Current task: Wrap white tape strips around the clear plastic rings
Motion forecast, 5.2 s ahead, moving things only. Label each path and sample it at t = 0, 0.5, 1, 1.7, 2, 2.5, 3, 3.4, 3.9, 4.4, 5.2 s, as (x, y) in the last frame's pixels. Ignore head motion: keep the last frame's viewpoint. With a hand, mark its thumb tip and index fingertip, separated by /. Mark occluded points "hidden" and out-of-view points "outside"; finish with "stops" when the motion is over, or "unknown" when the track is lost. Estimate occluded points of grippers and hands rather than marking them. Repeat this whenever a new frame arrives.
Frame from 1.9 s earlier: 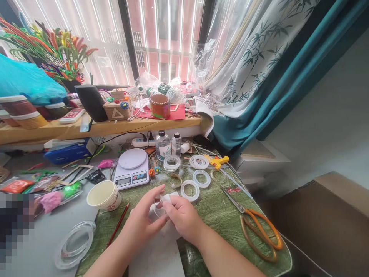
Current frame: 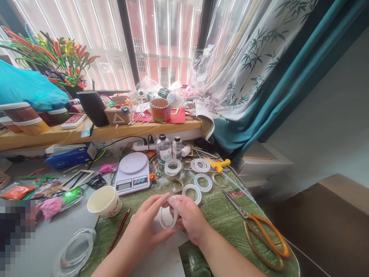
clear plastic ring: (168, 215) (164, 214) (166, 214) (168, 216) (166, 215) (157, 202) (163, 212) (167, 214) (164, 213) (166, 217) (163, 212)
left hand: (168, 226)/(171, 196) (166, 221)/(168, 195) (166, 220)/(168, 196) (168, 227)/(171, 199) (166, 225)/(171, 198) (161, 211)/(157, 186) (169, 223)/(169, 193) (166, 223)/(171, 196) (163, 222)/(170, 194) (164, 229)/(172, 199) (165, 221)/(167, 195)
right hand: (171, 198)/(166, 207) (164, 210)/(159, 212) (163, 213)/(159, 219) (165, 211)/(163, 220) (167, 207)/(163, 218) (173, 193)/(165, 201) (168, 202)/(168, 216) (166, 208)/(168, 216) (163, 217)/(168, 224) (164, 214)/(169, 224) (163, 212)/(158, 217)

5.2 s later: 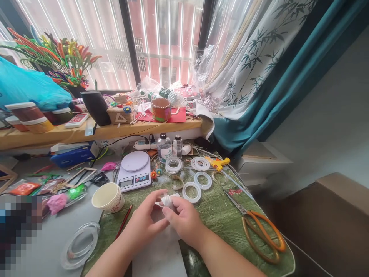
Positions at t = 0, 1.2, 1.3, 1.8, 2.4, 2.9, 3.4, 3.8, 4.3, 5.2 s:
clear plastic ring: (164, 208) (168, 208) (169, 209) (167, 206) (160, 199) (148, 199) (157, 194) (164, 204) (165, 205) (160, 203)
white strip: (168, 202) (172, 200) (173, 201) (171, 202) (175, 194) (170, 195) (171, 198) (172, 200) (174, 208) (178, 201)
left hand: (166, 217)/(167, 192) (167, 217)/(172, 193) (167, 218)/(171, 194) (167, 215)/(170, 192) (161, 201)/(161, 186) (140, 186)/(160, 184) (156, 199)/(158, 183) (166, 210)/(169, 189) (165, 210)/(169, 190) (165, 213)/(162, 189)
right hand: (164, 208)/(159, 212) (168, 202)/(166, 210) (167, 205)/(165, 212) (163, 210)/(163, 215) (173, 194)/(166, 193) (170, 198)/(163, 202) (171, 195)/(168, 204) (170, 197)/(164, 203) (173, 191)/(166, 203) (174, 190)/(169, 191)

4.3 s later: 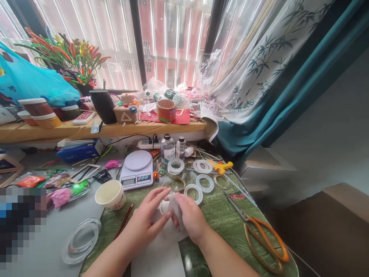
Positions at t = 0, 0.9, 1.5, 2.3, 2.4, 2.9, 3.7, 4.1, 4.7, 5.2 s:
white strip: (176, 208) (180, 201) (174, 203) (172, 203) (173, 203) (176, 201) (173, 199) (174, 199) (177, 204) (176, 201)
left hand: (167, 209)/(172, 189) (167, 212)/(165, 188) (168, 217)/(171, 192) (170, 212)/(172, 190) (171, 213)/(172, 191) (171, 210)/(175, 190) (170, 208)/(174, 189) (170, 212)/(172, 189) (169, 221)/(173, 193) (172, 220)/(176, 194)
right hand: (176, 190)/(168, 203) (176, 190)/(171, 191) (175, 193)/(166, 202) (174, 197)/(167, 210) (174, 196)/(169, 211) (175, 193)/(172, 210) (174, 194)/(172, 211) (172, 195)/(170, 208) (176, 192)/(169, 207) (173, 196)/(172, 211)

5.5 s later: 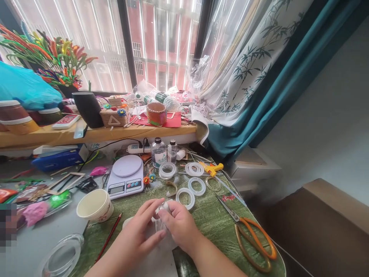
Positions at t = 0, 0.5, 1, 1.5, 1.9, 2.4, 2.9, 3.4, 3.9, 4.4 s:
clear plastic ring: (161, 219) (163, 219) (160, 214) (161, 220) (159, 213) (156, 211) (160, 222) (157, 218) stops
left hand: (161, 229)/(166, 201) (161, 231)/(166, 201) (160, 226)/(163, 199) (161, 231)/(165, 203) (159, 221)/(160, 196) (160, 218)/(159, 196) (157, 239)/(163, 203) (160, 229)/(161, 201) (160, 226)/(163, 199) (159, 219)/(161, 198)
right hand: (162, 208)/(161, 219) (166, 201)/(160, 215) (161, 206)/(158, 219) (163, 207)/(156, 217) (168, 198)/(165, 215) (162, 207)/(162, 225) (165, 204)/(163, 216) (162, 206)/(157, 219) (165, 203)/(159, 214) (162, 206)/(154, 220)

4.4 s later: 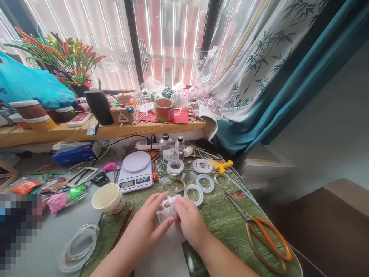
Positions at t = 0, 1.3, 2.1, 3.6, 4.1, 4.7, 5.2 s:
clear plastic ring: (165, 211) (164, 205) (169, 208) (148, 197) (155, 191) (159, 198) (163, 204)
white strip: (172, 204) (170, 208) (173, 206) (187, 197) (174, 205) (172, 204) (167, 220)
left hand: (168, 213)/(169, 193) (170, 216)/(168, 193) (169, 220)/(171, 194) (144, 189)/(154, 186) (153, 195)/(156, 191) (163, 207)/(159, 187) (166, 210)/(166, 191)
right hand: (171, 201)/(163, 214) (171, 201)/(163, 216) (172, 202)/(161, 216) (186, 185)/(182, 183) (171, 198)/(167, 200) (164, 208)/(164, 213) (166, 211)/(159, 230)

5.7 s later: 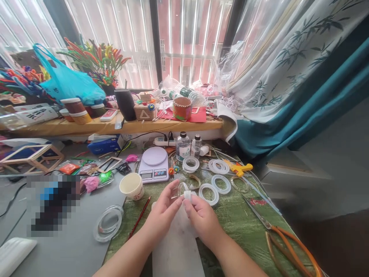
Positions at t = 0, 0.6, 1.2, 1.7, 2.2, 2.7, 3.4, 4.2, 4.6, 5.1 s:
clear plastic ring: (182, 192) (186, 207) (181, 202) (181, 200) (186, 204) (186, 204) (184, 209) (184, 202) (185, 199) (185, 208)
white strip: (189, 207) (193, 204) (188, 203) (184, 200) (191, 203) (191, 205) (193, 208) (189, 207) (189, 207) (192, 203)
left hand: (180, 199)/(179, 181) (192, 225)/(189, 189) (191, 221)/(185, 187) (186, 212)/(184, 185) (188, 213)/(186, 187) (188, 213)/(186, 187) (192, 223)/(192, 191) (190, 219)/(185, 187) (191, 216)/(185, 187) (194, 227)/(189, 189)

